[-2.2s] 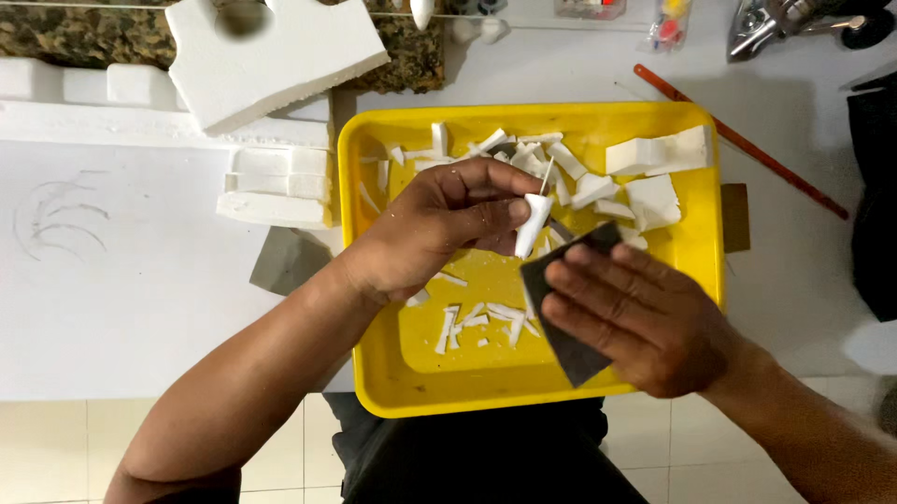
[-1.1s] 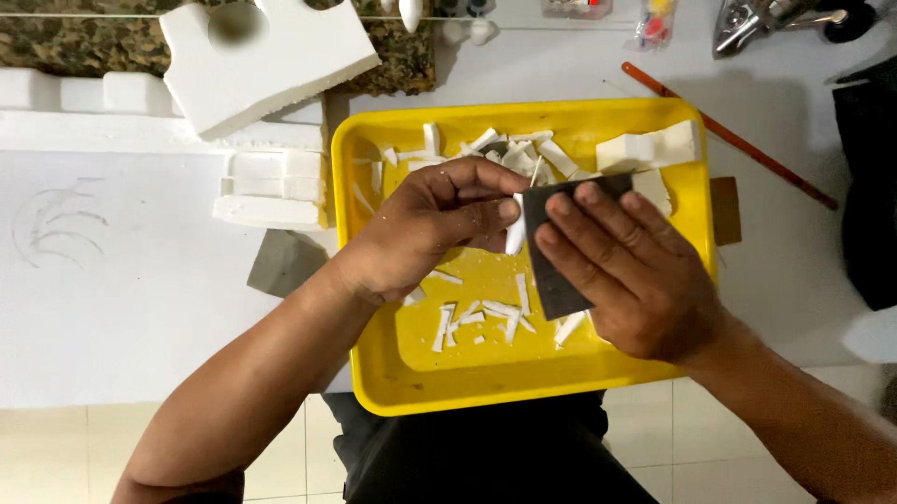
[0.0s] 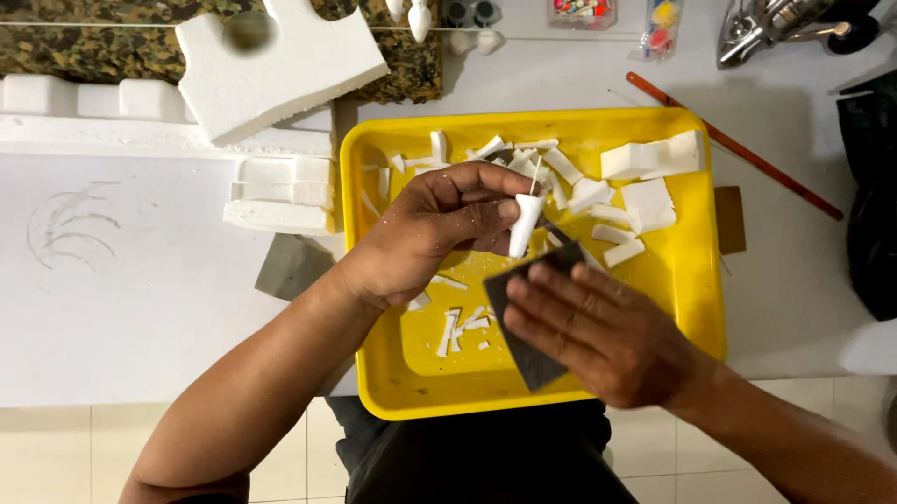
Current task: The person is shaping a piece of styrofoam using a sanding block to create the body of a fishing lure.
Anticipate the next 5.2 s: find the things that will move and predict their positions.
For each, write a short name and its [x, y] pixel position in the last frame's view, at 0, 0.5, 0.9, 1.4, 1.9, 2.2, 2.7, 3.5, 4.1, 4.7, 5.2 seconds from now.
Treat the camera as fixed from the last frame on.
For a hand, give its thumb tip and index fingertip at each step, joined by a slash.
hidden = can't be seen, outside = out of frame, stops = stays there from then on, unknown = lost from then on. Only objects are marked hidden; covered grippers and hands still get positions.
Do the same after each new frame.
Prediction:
tapered white styrofoam lure body on a stick: [526, 223] [526, 225] [521, 227] [525, 217] [521, 211] [523, 201] [530, 211] [582, 220] [559, 221] [535, 221] [531, 223]
dark gray sandpaper sheet: [542, 314] [556, 295] [568, 247] [592, 281] [580, 294] [551, 269] [653, 220] [676, 251] [622, 224] [652, 196] [612, 172]
left hand: [513, 213]/[530, 192] [514, 217]/[532, 194] [512, 212]/[523, 189] [510, 206]/[524, 184] [507, 199]/[522, 176] [505, 197]/[519, 180] [518, 204]/[542, 160] [523, 273]/[565, 221] [535, 257]/[555, 196] [515, 227]/[534, 204] [515, 224]/[525, 212]
right hand: [566, 344]/[511, 314] [576, 319]/[523, 289] [586, 277]/[547, 228] [599, 315]/[584, 266] [609, 323]/[560, 281] [570, 294]/[515, 255] [676, 252]/[658, 155] [737, 249]/[628, 156] [588, 241]/[615, 149] [624, 212]/[682, 139] [583, 190]/[630, 151]

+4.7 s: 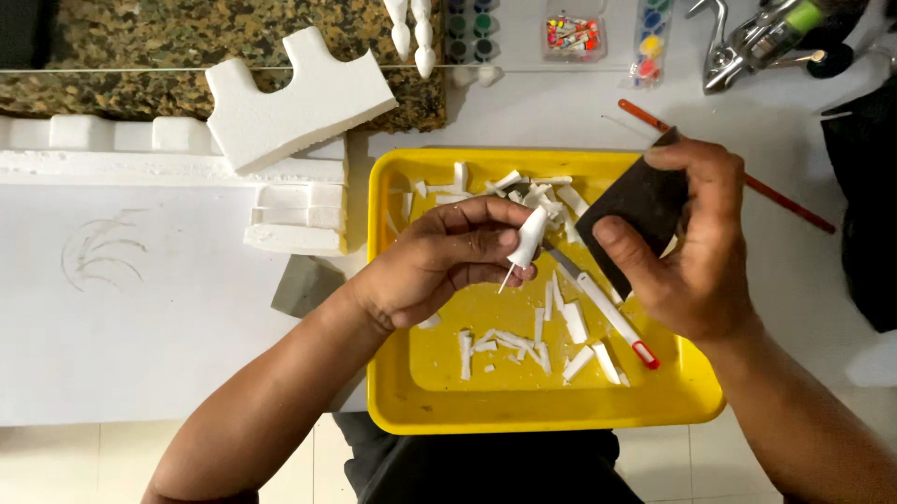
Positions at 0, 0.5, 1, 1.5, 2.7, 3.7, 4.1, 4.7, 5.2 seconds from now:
dark gray sandpaper sheet: [634, 213] [598, 192] [596, 191] [611, 175] [565, 210] [587, 187] [565, 204] [606, 171] [595, 171]
right hand: [609, 228]/[658, 162] [572, 209]/[613, 173] [570, 205]/[613, 171] [581, 192]/[634, 153] [541, 236]/[576, 192] [559, 206]/[597, 168] [537, 233]/[577, 180] [574, 188]/[620, 147] [568, 195]/[616, 148]

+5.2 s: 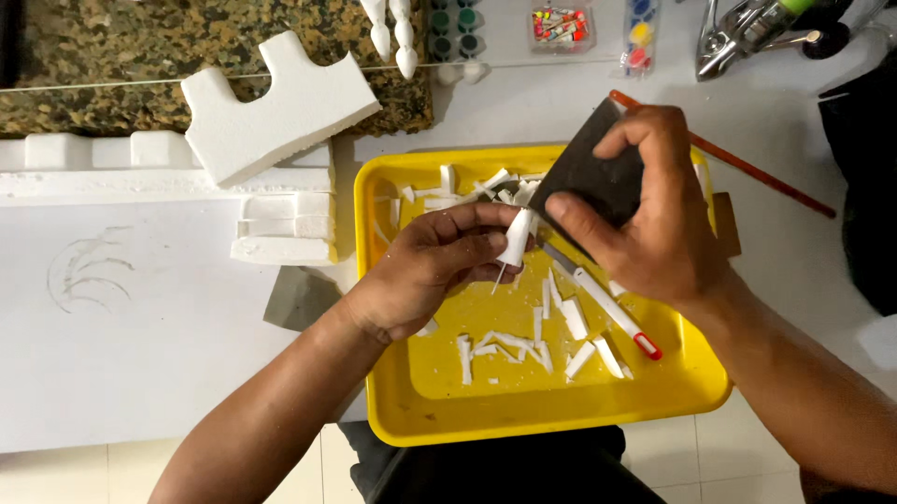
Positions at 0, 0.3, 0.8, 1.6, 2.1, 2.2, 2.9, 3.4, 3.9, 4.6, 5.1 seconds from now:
tapered white styrofoam lure body on a stick: [516, 238] [518, 239] [514, 235] [519, 241] [515, 243] [519, 244] [518, 243] [513, 248] [506, 229] [516, 249] [526, 272]
dark gray sandpaper sheet: [589, 172] [591, 168] [584, 252] [562, 295] [560, 289] [588, 253] [560, 292] [567, 279] [623, 254] [637, 262] [632, 277]
left hand: [501, 242]/[521, 221] [503, 244]/[521, 222] [499, 237]/[516, 218] [504, 245]/[522, 230] [503, 244]/[521, 228] [504, 243]/[525, 229] [503, 244]/[525, 228] [501, 241]/[521, 223] [494, 236]/[509, 210] [529, 275]/[506, 241] [548, 302]/[536, 257]
right hand: [561, 199]/[609, 148] [558, 197]/[604, 150] [561, 307]/[570, 230] [547, 355]/[520, 285] [549, 348]/[528, 273] [567, 311]/[556, 230] [544, 352]/[520, 282] [552, 339]/[530, 266] [644, 273]/[606, 212] [687, 303]/[641, 223] [611, 325]/[639, 241]

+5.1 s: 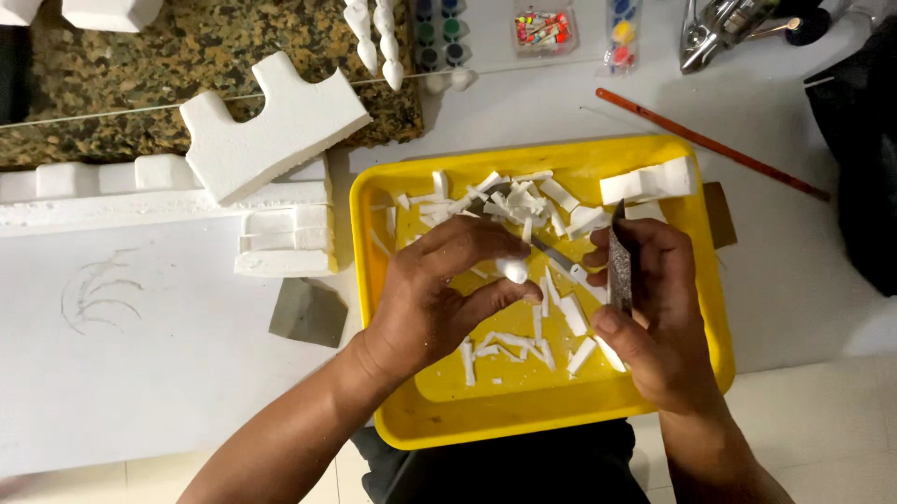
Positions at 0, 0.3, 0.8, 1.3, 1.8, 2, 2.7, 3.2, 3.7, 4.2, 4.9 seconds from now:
tapered white styrofoam lure body on a stick: [513, 269] [501, 252] [514, 319] [508, 364] [526, 337] [532, 365] [547, 364] [515, 213] [509, 167] [528, 118] [524, 89]
dark gray sandpaper sheet: [619, 269] [634, 292] [586, 352] [601, 315] [656, 219] [635, 182] [746, 250] [758, 276] [754, 316] [748, 357] [741, 329]
yellow plastic tray with foam scraps: [538, 288] [538, 288] [538, 288] [538, 288] [538, 288] [534, 271] [574, 310] [576, 263] [562, 265] [574, 264] [573, 234]
left hand: [535, 296]/[521, 254] [489, 235]/[521, 250] [531, 341]/[517, 306] [523, 365]/[503, 352] [548, 351]/[521, 327] [552, 380]/[527, 356] [560, 377]/[551, 353] [526, 218]/[522, 199] [515, 171]/[509, 153] [532, 121]/[530, 105] [536, 97]/[524, 75]
right hand: [601, 317]/[625, 234] [669, 319]/[633, 237] [569, 295]/[559, 264] [598, 255]/[581, 227] [639, 152]/[638, 118] [592, 147]/[588, 113] [700, 207]/[711, 196] [707, 225]/[719, 227] [698, 266]/[700, 275] [700, 302]/[687, 305] [699, 274]/[694, 289]

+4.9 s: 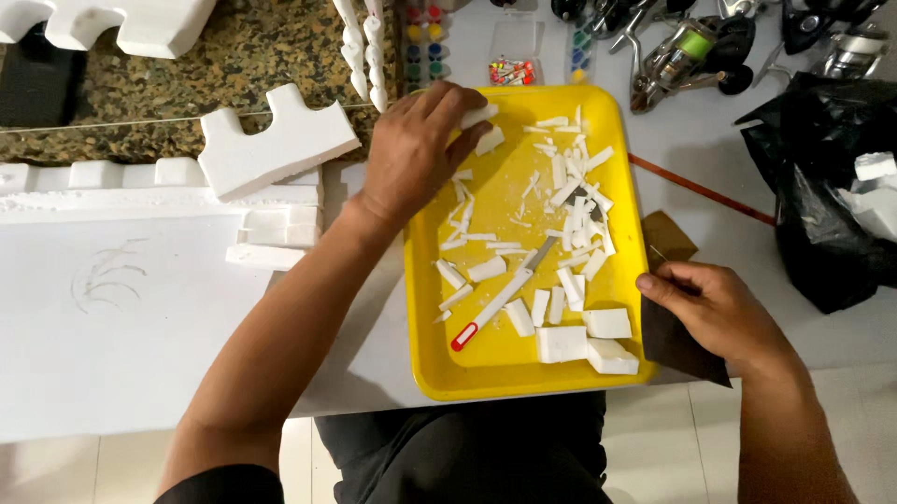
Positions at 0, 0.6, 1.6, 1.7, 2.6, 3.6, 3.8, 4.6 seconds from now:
tapered white styrofoam lure body on a stick: [478, 115] [493, 190] [488, 199] [486, 197] [487, 213] [497, 222] [491, 219] [488, 204]
dark gray sandpaper sheet: [680, 333] [578, 176] [533, 224] [528, 229] [531, 241] [545, 204] [543, 198] [529, 223]
left hand: [488, 122]/[478, 104] [513, 208]/[474, 187] [485, 218]/[494, 179] [479, 216]/[485, 176] [477, 216]/[489, 192] [481, 217]/[493, 203] [480, 221]/[490, 191] [461, 223]/[478, 200]
right hand: [641, 283]/[641, 298] [560, 248]/[545, 102] [525, 280]/[515, 197] [521, 288]/[509, 206] [519, 298]/[507, 219] [529, 228]/[552, 163] [526, 244]/[550, 162] [530, 286]/[510, 204]

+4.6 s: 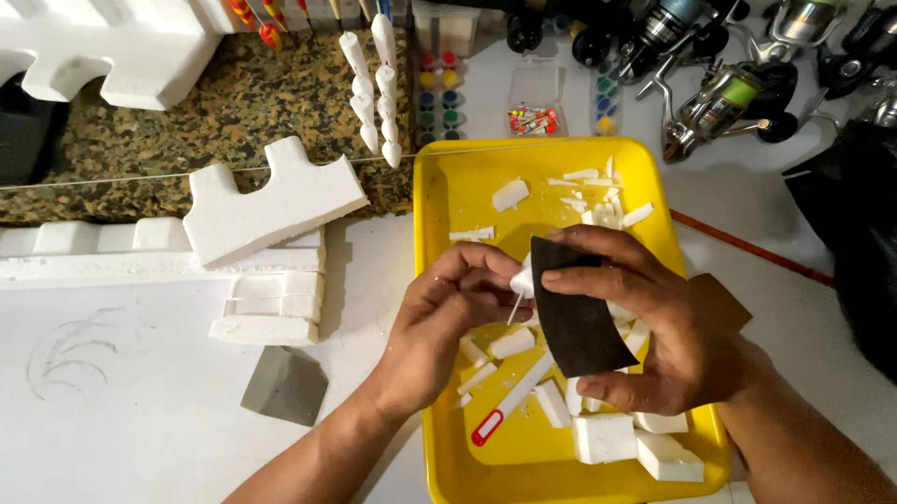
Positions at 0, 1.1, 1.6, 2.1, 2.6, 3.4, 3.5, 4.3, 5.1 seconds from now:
tapered white styrofoam lure body on a stick: [523, 279] [528, 280] [529, 279] [530, 303] [536, 288] [536, 288] [531, 283] [522, 286] [531, 292]
dark gray sandpaper sheet: [577, 307] [581, 295] [580, 276] [589, 255] [611, 227] [608, 226] [588, 258] [577, 275] [598, 243]
left hand: [491, 301]/[511, 274] [507, 288]/[527, 267] [514, 292]/[537, 274] [515, 295]/[536, 275] [513, 294]/[533, 275] [514, 293]/[535, 273] [515, 295]/[540, 267] [509, 295]/[532, 286] [519, 302]/[532, 285]
right hand: [582, 387]/[552, 282] [566, 390]/[551, 276] [555, 376]/[550, 269] [569, 302]/[564, 239] [581, 274]/[592, 205] [581, 275]/[587, 203] [575, 326]/[572, 246] [556, 330]/[548, 260] [578, 289]/[581, 228]

